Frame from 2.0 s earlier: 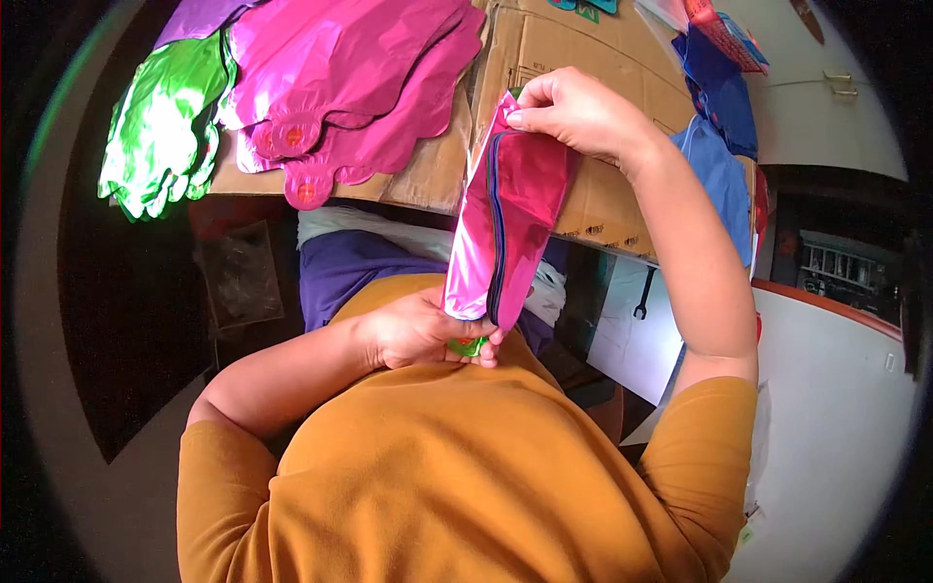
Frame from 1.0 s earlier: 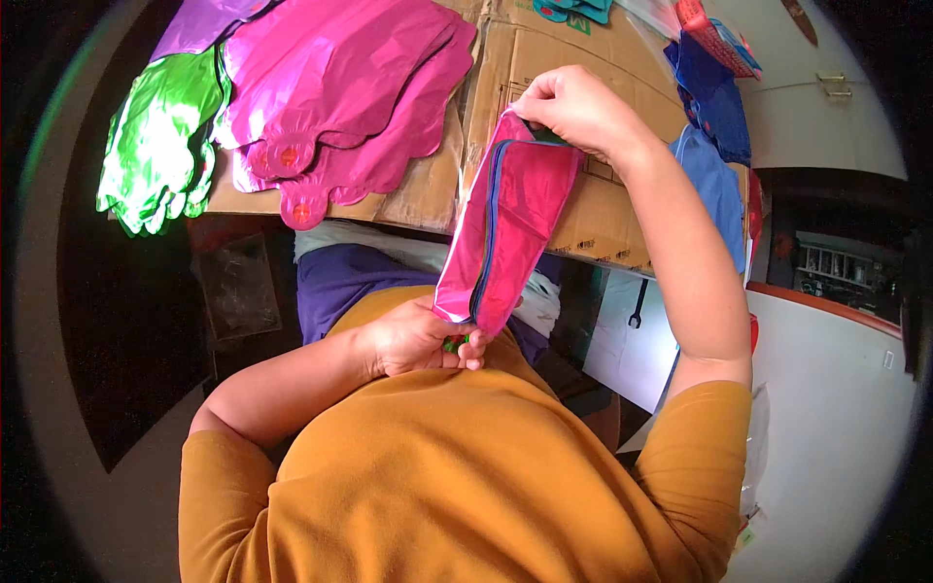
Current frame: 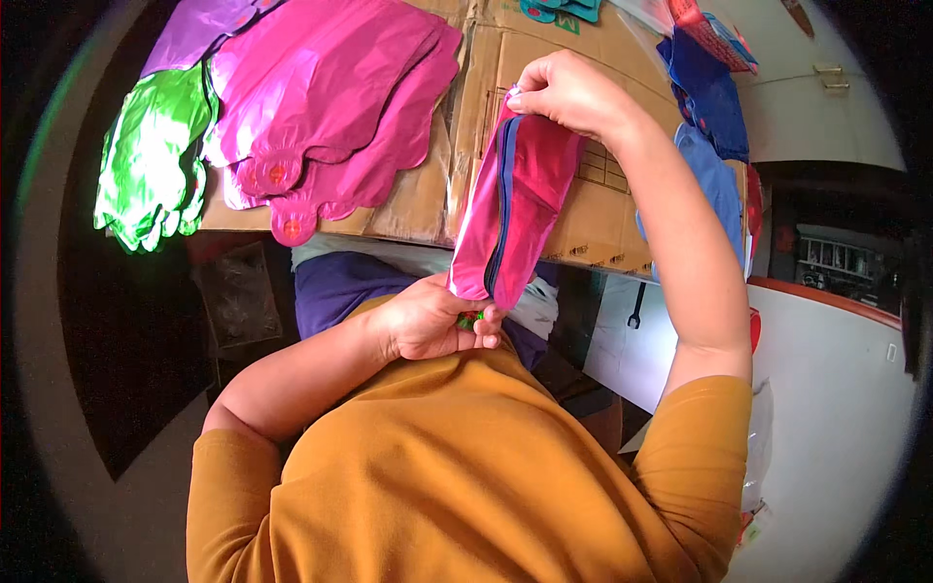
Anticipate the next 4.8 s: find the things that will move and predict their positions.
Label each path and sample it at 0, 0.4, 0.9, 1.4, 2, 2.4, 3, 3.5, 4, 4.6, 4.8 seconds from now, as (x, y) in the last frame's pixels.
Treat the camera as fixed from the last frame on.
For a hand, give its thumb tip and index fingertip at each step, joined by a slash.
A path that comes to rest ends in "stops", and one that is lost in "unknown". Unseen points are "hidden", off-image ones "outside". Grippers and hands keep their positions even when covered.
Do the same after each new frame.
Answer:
pink-wrapped bundle of foil balloons: (515, 204) (512, 205) (519, 202) (526, 190) (550, 208) (559, 177) (563, 180) (563, 180) (535, 165) stops
left hand: (493, 300)/(501, 288) (450, 281)/(441, 269) (478, 193)/(507, 136) (479, 217)/(503, 133) (490, 217)/(525, 129) (501, 191)/(530, 101) (505, 210)/(551, 117) (502, 215)/(559, 127) (496, 210)/(538, 76) (503, 211)/(547, 101) (504, 219)/(546, 115)
right hand: (510, 105)/(523, 108) (511, 105)/(522, 107) (506, 104)/(520, 105) (494, 221)/(586, 140) (577, 212)/(597, 232) (594, 167)/(601, 180) (603, 165)/(606, 166) (609, 153)/(619, 158) (515, 189)/(524, 147) (523, 183)/(522, 142) (525, 181)/(521, 138)

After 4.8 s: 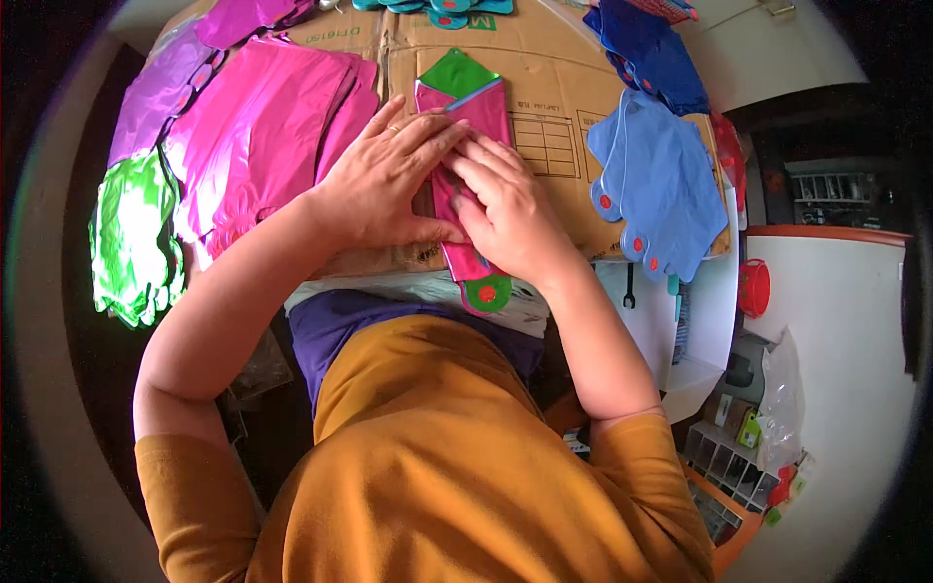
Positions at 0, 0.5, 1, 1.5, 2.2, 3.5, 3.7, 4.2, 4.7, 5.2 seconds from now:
pink-wrapped bundle of foil balloons: (469, 172) (471, 179) (475, 187) (472, 222) (477, 200) (477, 159) (475, 156) (471, 141) (469, 162) (474, 167)
left hand: (453, 233)/(467, 122) (454, 236)/(470, 133) (443, 250)/(465, 148) (429, 219)/(453, 189) (423, 220)/(438, 197) (423, 214)/(406, 198) (424, 212)/(408, 198) (430, 189)/(413, 184) (436, 214)/(436, 172) (425, 213)/(430, 185)
right hand: (464, 191)/(450, 151) (479, 183)/(479, 123) (506, 260)/(483, 225) (519, 266)/(508, 214) (515, 224)/(508, 206) (499, 216)/(517, 208) (495, 213)/(514, 208) (494, 197)/(508, 201) (503, 208)/(508, 202) (484, 227)/(501, 205)

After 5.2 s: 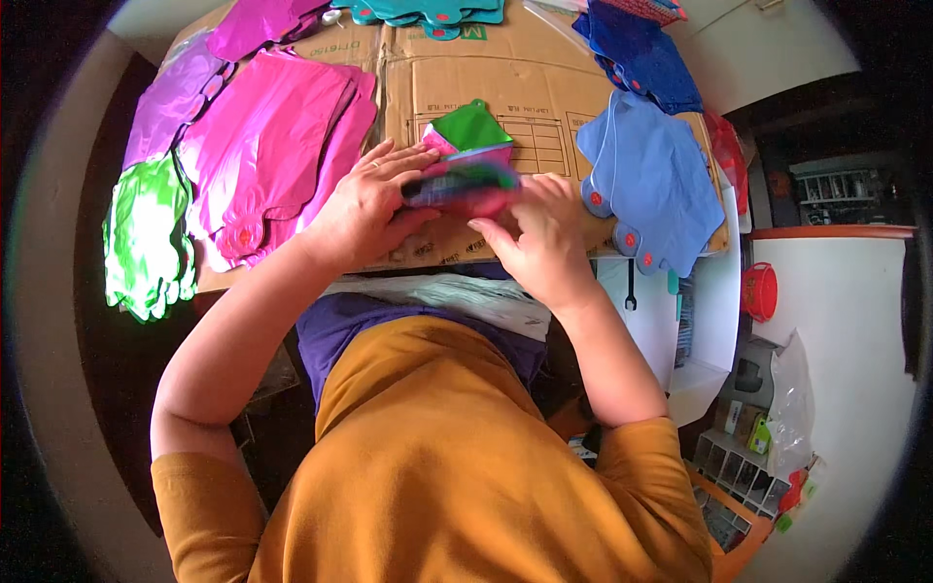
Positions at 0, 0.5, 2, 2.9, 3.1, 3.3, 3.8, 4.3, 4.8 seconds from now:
pink-wrapped bundle of foil balloons: (466, 169) (457, 214) (458, 154) (463, 156) (468, 158) (462, 155) (466, 158) (467, 224) (464, 260)
left hand: (423, 214)/(426, 187) (406, 225)/(433, 207) (421, 200)/(409, 119) (430, 209)/(472, 166) (432, 210)/(474, 169) (431, 207)/(468, 168) (430, 193)/(459, 163) (423, 291)/(451, 239) (415, 284)/(435, 259)
right hand: (477, 225)/(492, 203) (484, 242)/(480, 226) (487, 191)/(483, 161) (503, 194)/(500, 148) (518, 165)/(512, 123) (469, 214)/(470, 143) (488, 218)/(499, 136) (502, 266)/(486, 234) (510, 278)/(492, 257)

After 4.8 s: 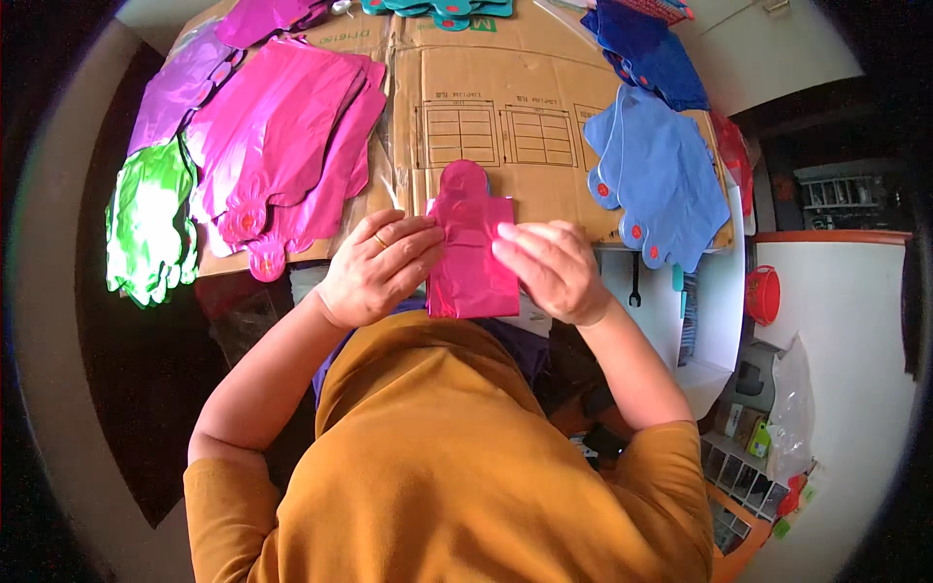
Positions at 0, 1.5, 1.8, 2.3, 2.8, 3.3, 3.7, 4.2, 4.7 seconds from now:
pink-wrapped bundle of foil balloons: (471, 248) (472, 236) (474, 203) (468, 189) (469, 182) (463, 190) stops
left hand: (420, 271)/(441, 245) (415, 249)/(432, 231) (417, 224)/(412, 173) (416, 225)/(396, 152) (488, 250)/(505, 182) (485, 259)/(492, 180) (492, 262)/(495, 179) (487, 270)/(492, 174) (472, 278)/(494, 181)
right hand: (517, 267)/(499, 245) (515, 238)/(511, 227) (506, 232)/(523, 229) (503, 215)/(519, 223) (504, 213)/(521, 224) (492, 218)/(480, 158) (497, 222)/(487, 162) (493, 210)/(480, 167) (482, 235)/(486, 151)

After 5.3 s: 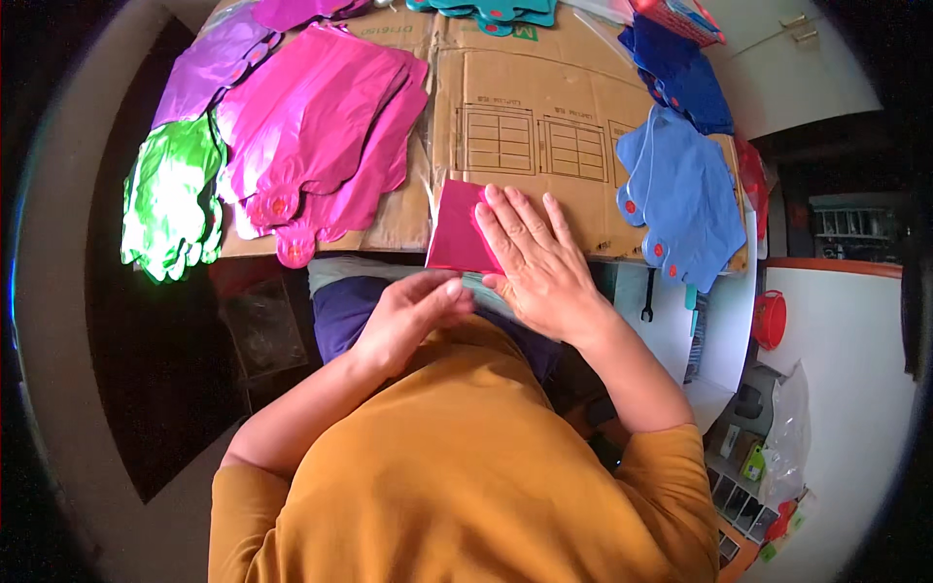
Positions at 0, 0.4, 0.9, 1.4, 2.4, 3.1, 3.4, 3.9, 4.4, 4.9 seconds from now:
pink-wrapped bundle of foil balloons: (469, 229) (494, 251) (532, 179) (504, 281) (581, 161) (716, 165) (717, 166) (717, 180) (754, 182) (593, 175)
cardboard backing card with blue barcode flap: hidden hidden hidden hidden outside outside outside outside (726, 6) (505, 170)
left hand: (452, 280)/(463, 278) (472, 271)/(486, 269) (450, 210)/(470, 214) (457, 229)/(479, 218) (524, 174)/(532, 176) (647, 2)/(654, 3) outside outside (558, 45)/(570, 47) (433, 253)/(441, 243)
right hand: (487, 280)/(481, 207) (531, 260)/(545, 203) (545, 185)/(530, 173) (526, 283)/(515, 257) (592, 167)/(576, 153) (714, 172)/(711, 169) (713, 171)/(712, 166) (712, 185)/(710, 177) (753, 185)/(763, 157) (593, 187)/(586, 171)

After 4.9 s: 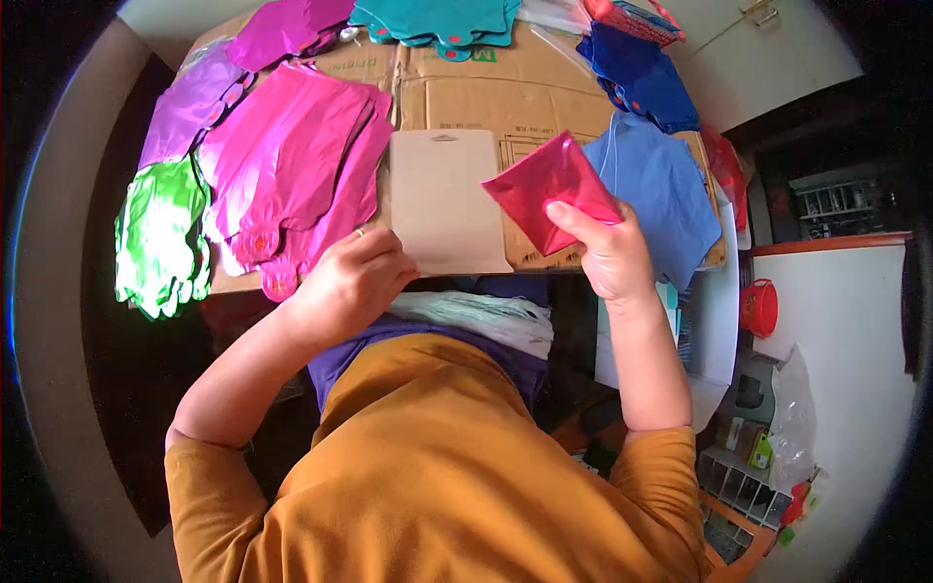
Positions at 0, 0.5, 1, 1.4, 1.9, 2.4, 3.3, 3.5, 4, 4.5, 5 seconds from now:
pink-wrapped bundle of foil balloons: (553, 191) (445, 236) (431, 261) (436, 255) (432, 264) (416, 273) (409, 277) (408, 272) (398, 269) (403, 254) (412, 262)
cardboard backing card with blue barcode flap: (448, 201) (402, 261) (386, 254) (387, 239) (384, 237) (360, 254) (360, 253) (361, 247) (368, 233) (366, 237) (359, 237)
left hand: (406, 280)/(412, 270) (402, 330)/(378, 295) (431, 307)/(436, 293) (421, 288)/(432, 285) (414, 306)/(417, 288) (404, 338)/(412, 303) (410, 329)/(424, 299) (400, 313)/(414, 299) (401, 302)/(415, 292) (402, 294)/(414, 291) (401, 288)/(413, 294)
right hand: (553, 203)/(546, 188) (451, 250)/(442, 239) (433, 285)/(426, 276) (432, 278)/(427, 272) (450, 256)/(460, 262) (433, 264)/(456, 268) (428, 262)/(444, 265) (425, 264)/(440, 269) (411, 317)/(352, 274) (423, 324)/(360, 277) (428, 272)/(401, 204)

